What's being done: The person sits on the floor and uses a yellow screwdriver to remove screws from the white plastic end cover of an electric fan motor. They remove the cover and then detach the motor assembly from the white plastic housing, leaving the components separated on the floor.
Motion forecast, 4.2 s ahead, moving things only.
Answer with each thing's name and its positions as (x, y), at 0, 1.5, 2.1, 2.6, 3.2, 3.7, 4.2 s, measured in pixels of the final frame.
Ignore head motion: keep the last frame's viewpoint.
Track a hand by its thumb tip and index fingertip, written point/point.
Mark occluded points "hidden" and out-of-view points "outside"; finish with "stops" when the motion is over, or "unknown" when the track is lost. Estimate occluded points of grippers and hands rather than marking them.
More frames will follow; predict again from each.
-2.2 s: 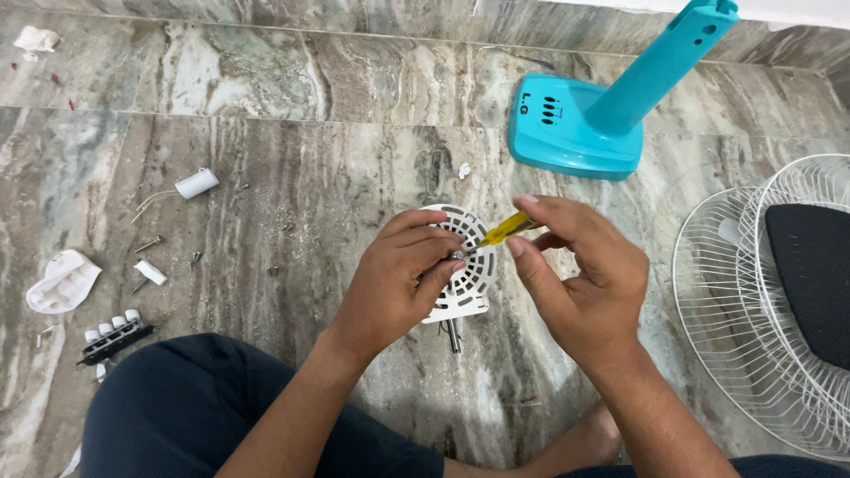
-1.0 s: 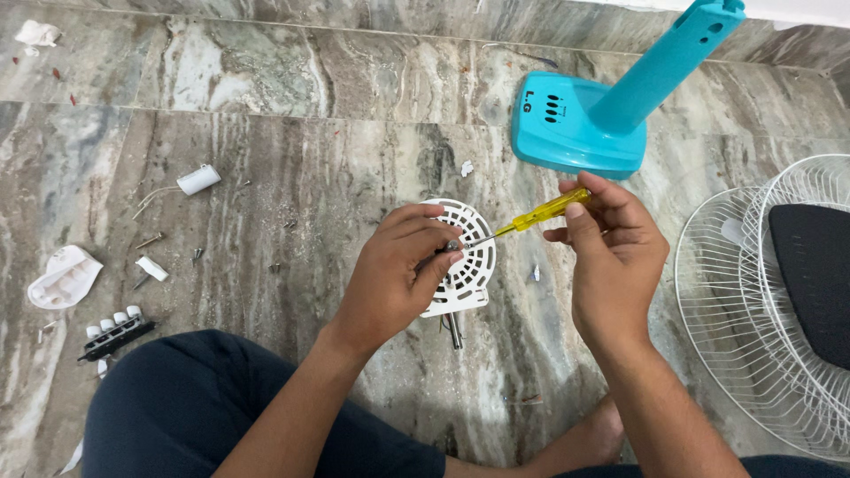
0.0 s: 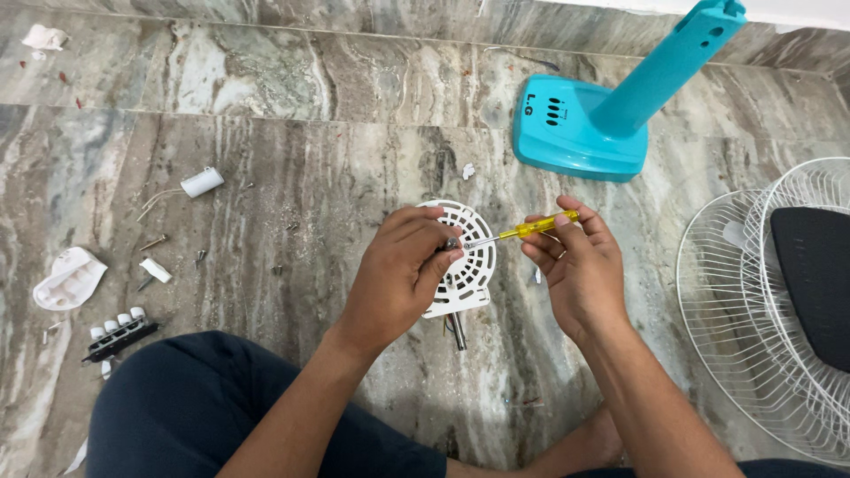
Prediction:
yellow screwdriver: (526, 228) (538, 227) (522, 226) (507, 227) (495, 234) (490, 242) (492, 242)
right hand: (564, 217)/(561, 201) (550, 218)/(541, 213) (503, 236)/(517, 222) (495, 244)/(518, 188) (498, 252)/(508, 205) (505, 246)/(505, 215) (502, 247)/(517, 221)

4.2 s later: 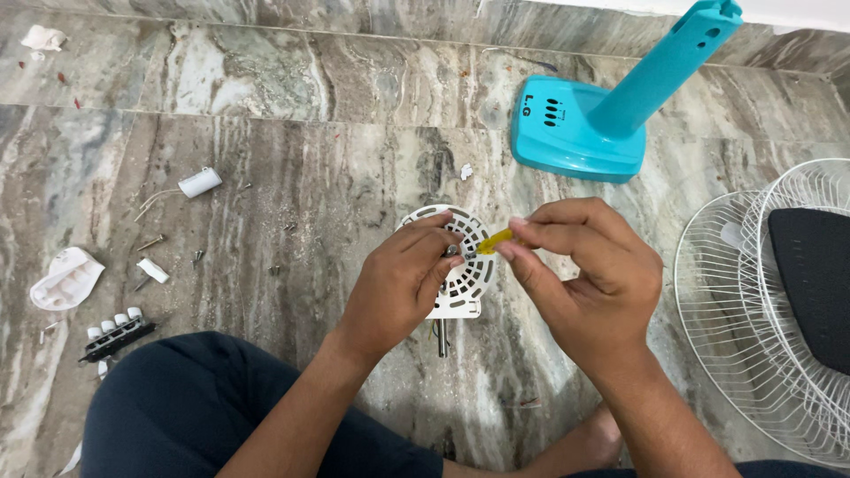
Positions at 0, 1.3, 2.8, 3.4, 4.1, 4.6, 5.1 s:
yellow screwdriver: (494, 242) (496, 234) (383, 390) (392, 393) (535, 217) (524, 224) (521, 227)
fan motor with white slotted cover: (450, 260) (448, 259) (451, 238) (441, 240) (450, 257) stops
left hand: (458, 258)/(456, 245) (456, 256)/(455, 240) (455, 238)/(453, 212) (451, 243)/(440, 225) (452, 252)/(453, 239) (458, 260)/(459, 244) (459, 262)/(460, 247)
right hand: (504, 247)/(519, 222) (519, 237)/(509, 213) (401, 379)/(390, 357) (420, 422)/(414, 390) (523, 244)/(586, 175) (505, 245)/(555, 179) (501, 244)/(548, 185)

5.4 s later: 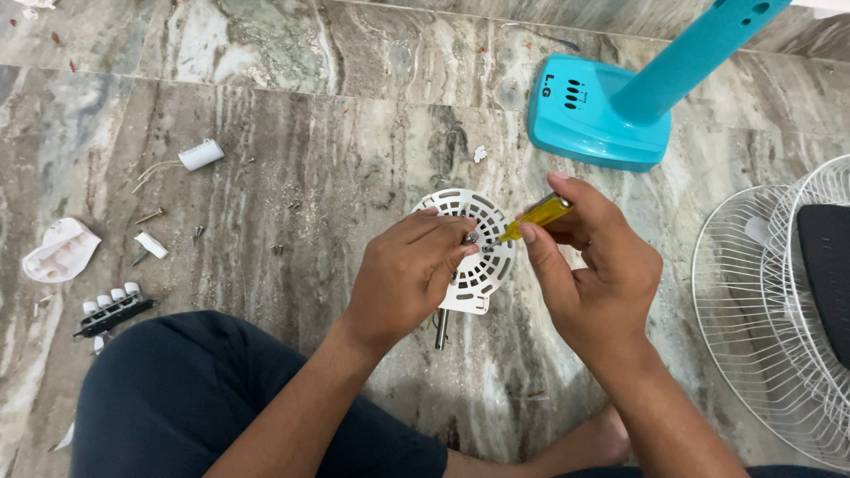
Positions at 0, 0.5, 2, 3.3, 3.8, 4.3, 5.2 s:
right hand: (527, 229)/(558, 177) (531, 223)/(549, 172) (537, 220)/(545, 189) (530, 238)/(543, 196) (531, 233)/(541, 198) (533, 229)/(539, 175) (546, 218)/(549, 161)

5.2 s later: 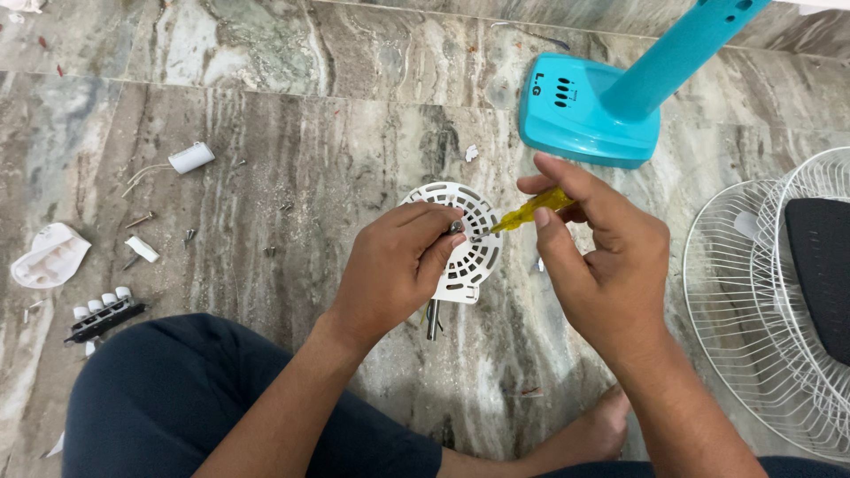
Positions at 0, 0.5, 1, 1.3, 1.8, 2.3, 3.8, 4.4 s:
yellow screwdriver: (527, 211) (516, 217) (512, 221) (517, 214) (505, 221) (514, 219) (529, 206) (516, 214)
right hand: (536, 213)/(538, 156) (520, 221)/(527, 172) (520, 219)/(529, 185) (535, 216)/(540, 186) (522, 226)/(527, 196) (523, 220)/(535, 194) (554, 198)/(557, 163) (532, 213)/(541, 190)

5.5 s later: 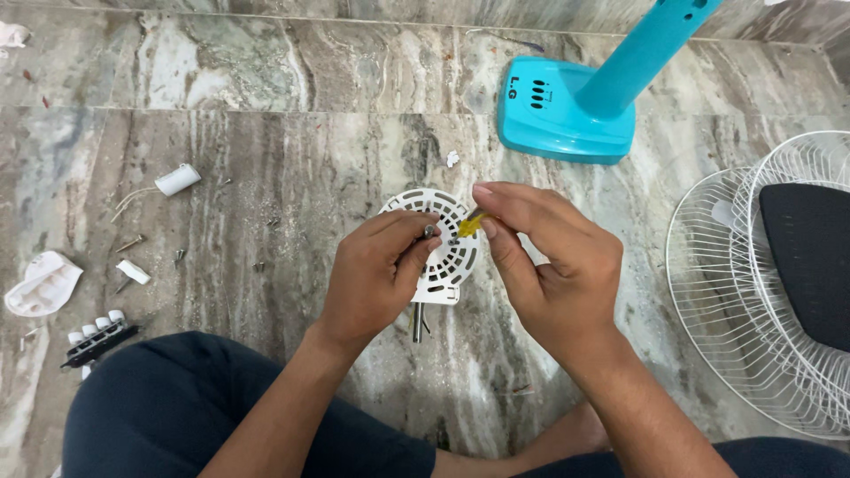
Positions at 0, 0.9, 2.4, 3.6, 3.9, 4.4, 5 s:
yellow screwdriver: (471, 223) (470, 226) (473, 225) (472, 228) (485, 219) (512, 211) (513, 211)
right hand: (488, 224)/(483, 196) (483, 231)/(486, 209) (487, 232)/(492, 201) (479, 235)/(485, 209) (501, 218)/(500, 188) (544, 195)/(552, 169) (553, 196)/(558, 176)

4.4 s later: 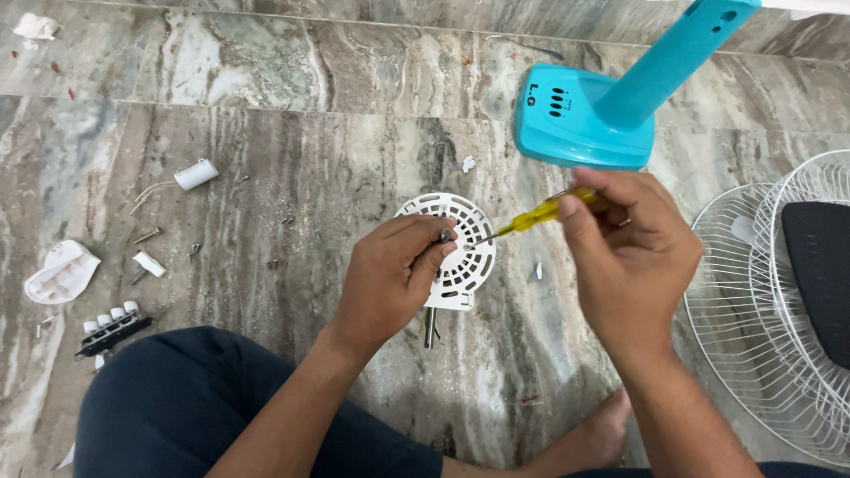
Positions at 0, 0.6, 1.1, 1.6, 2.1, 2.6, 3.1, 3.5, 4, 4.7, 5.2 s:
yellow screwdriver: (534, 216) (532, 217) (513, 231) (530, 220) (529, 222) (531, 222) (553, 237) (494, 253) (494, 250) (519, 261) (338, 294)
left hand: (452, 244)/(451, 230) (447, 239)/(444, 223) (448, 241)/(445, 223) (449, 240)/(445, 221) (449, 241)/(447, 221) (451, 242)/(448, 221) (451, 242)/(449, 224) (451, 245)/(450, 229) (454, 249)/(451, 229) (448, 244)/(452, 202) (281, 250)/(285, 238)
right hand: (567, 202)/(576, 176) (574, 203)/(579, 184) (550, 219)/(553, 198) (571, 208)/(583, 185) (569, 212)/(587, 182) (569, 214)/(587, 184) (581, 220)/(585, 188) (461, 260)/(463, 238) (468, 251)/(476, 247) (475, 253)/(478, 243) (302, 301)/(304, 292)

